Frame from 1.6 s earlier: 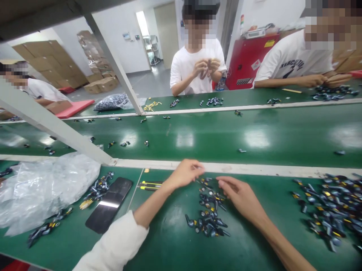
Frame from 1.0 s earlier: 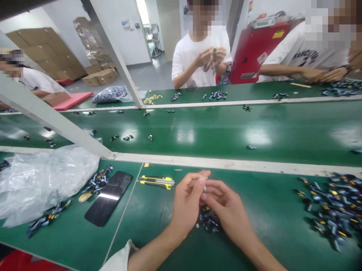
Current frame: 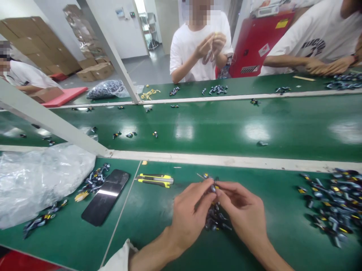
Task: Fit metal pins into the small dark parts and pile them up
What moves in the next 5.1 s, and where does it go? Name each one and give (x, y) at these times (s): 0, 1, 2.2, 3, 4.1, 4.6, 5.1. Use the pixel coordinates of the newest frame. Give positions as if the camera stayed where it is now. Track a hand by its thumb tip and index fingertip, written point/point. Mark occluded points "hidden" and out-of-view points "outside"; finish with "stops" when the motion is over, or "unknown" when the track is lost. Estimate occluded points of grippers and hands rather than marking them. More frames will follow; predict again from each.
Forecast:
left hand: (212, 194)/(217, 180) (211, 195)/(218, 187) (213, 192)/(218, 186) (211, 193)/(219, 187) (216, 195)/(219, 187) (215, 198)/(221, 190) (212, 197)/(219, 189)

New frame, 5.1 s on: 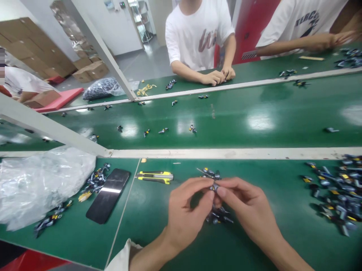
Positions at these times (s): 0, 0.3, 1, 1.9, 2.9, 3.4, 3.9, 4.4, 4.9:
small dark blue earbud part: (215, 187) (214, 189) (218, 197) (235, 231) (253, 129) stops
small dark blue earbud part: hidden hidden hidden hidden hidden (215, 181) (214, 189) (214, 185) (216, 191)
left hand: (210, 192)/(217, 184) (216, 195)/(216, 186) (217, 205)/(223, 197) (242, 258)/(245, 200) (216, 190)/(220, 189) (219, 190)/(215, 180) (216, 191)/(211, 173) (214, 186)/(211, 181) (216, 188)/(215, 187)
right hand: (216, 189)/(215, 187) (215, 188)/(212, 190) (219, 189)/(214, 214) (225, 223)/(215, 242) (212, 162)/(209, 161) (221, 183)/(213, 176) (221, 185)/(213, 184) (218, 183)/(211, 183) (213, 190)/(207, 188)

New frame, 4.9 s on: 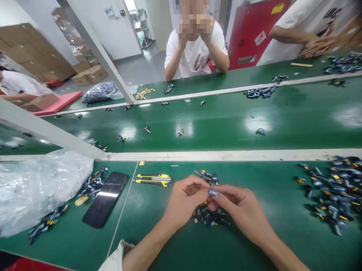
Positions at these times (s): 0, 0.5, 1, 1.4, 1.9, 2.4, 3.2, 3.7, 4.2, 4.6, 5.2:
small dark blue earbud part: (213, 193) (215, 193) (212, 189) (212, 189) (212, 191) (215, 194) (220, 195) (222, 199) (222, 199) (231, 211) (240, 225)
left hand: (212, 190)/(211, 189) (213, 198)/(222, 191) (208, 192)/(218, 187) (210, 193)/(215, 186) (211, 196)/(216, 190) (215, 199)/(219, 189) (215, 202)/(222, 194) (215, 207)/(224, 200) (215, 208)/(223, 200) (230, 221)/(226, 221) (242, 238)/(237, 198)
right hand: (210, 192)/(204, 190) (217, 194)/(209, 191) (215, 191)/(209, 186) (212, 188)/(210, 187) (212, 192)/(208, 190) (215, 196)/(212, 200) (217, 198)/(214, 201) (218, 201)/(216, 200) (219, 202)/(218, 206) (220, 195)/(225, 225) (221, 200)/(227, 232)

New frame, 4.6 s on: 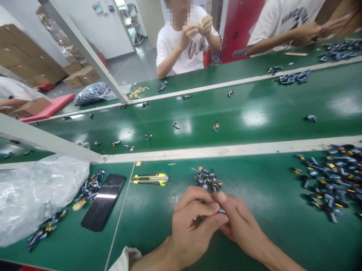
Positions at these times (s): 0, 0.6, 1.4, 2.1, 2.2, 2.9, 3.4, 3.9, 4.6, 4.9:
small dark blue earbud part: (222, 210) (231, 224) (242, 132) stops
dark earbud part with yellow tab: (216, 126) (216, 126) (188, 130) (201, 191) (195, 187) (197, 190) (197, 191) (200, 191) (201, 195) (202, 193)
left hand: (225, 218)/(221, 218) (237, 234)/(232, 194) (195, 129)/(193, 125) (203, 188)/(209, 181) (202, 187)/(202, 171) (200, 190)/(206, 180) (201, 191)/(207, 182) (203, 192)/(207, 182) (206, 198)/(211, 192) (205, 197)/(211, 191)
right hand: (215, 192)/(222, 222) (216, 197)/(224, 228) (208, 148)/(208, 150) (209, 191)/(203, 181) (208, 192)/(202, 182) (205, 193)/(200, 181) (207, 190)/(199, 182) (209, 189)/(202, 185) (208, 189)/(204, 181) (209, 190)/(204, 182)

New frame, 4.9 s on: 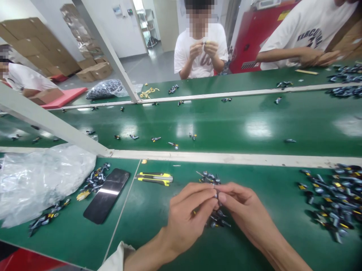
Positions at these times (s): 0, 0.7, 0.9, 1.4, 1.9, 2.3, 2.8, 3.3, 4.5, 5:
dark earbud part with yellow tab: (217, 194) (217, 189) (218, 191) (217, 195) (219, 202) (217, 200) (218, 202) (226, 219) (233, 213) (228, 210)
left hand: (213, 200)/(221, 195) (214, 199)/(223, 194) (214, 199)/(222, 195) (212, 203)/(219, 196) (213, 210)/(221, 206) (212, 210)/(218, 205) (212, 209)/(219, 204) (234, 232)/(226, 215) (236, 221)/(240, 211) (226, 215)/(234, 210)
right hand: (217, 194)/(212, 185) (217, 188)/(210, 184) (217, 192)/(209, 185) (218, 199)/(218, 194) (218, 205)/(219, 201) (217, 203)/(220, 198) (216, 203)/(214, 224) (224, 205)/(234, 237) (241, 208)/(239, 232) (231, 199)/(226, 223)

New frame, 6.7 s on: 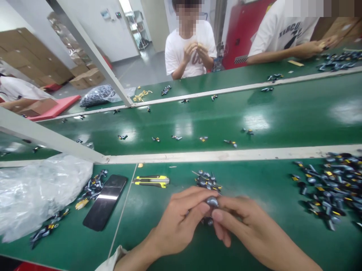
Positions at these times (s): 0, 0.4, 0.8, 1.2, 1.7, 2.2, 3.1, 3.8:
dark earbud part with yellow tab: (212, 202) (213, 201) (211, 203) (210, 203) (213, 204) (215, 205) (209, 206) (205, 197)
handful of small dark earbud parts: hidden hidden hidden hidden hidden hidden (177, 137) (215, 186)
left hand: (208, 205)/(222, 194) (208, 203)/(218, 190) (209, 206)/(225, 203) (208, 205)/(220, 198) (208, 203)/(218, 203) (216, 208)/(230, 203) (213, 214)/(218, 210) (208, 202)/(213, 195)
right hand: (208, 210)/(220, 234) (212, 192)/(216, 226) (212, 190)/(218, 229) (212, 194)/(217, 229) (211, 197)/(222, 225) (214, 202)/(226, 238) (175, 140)/(175, 134) (218, 179)/(208, 171)

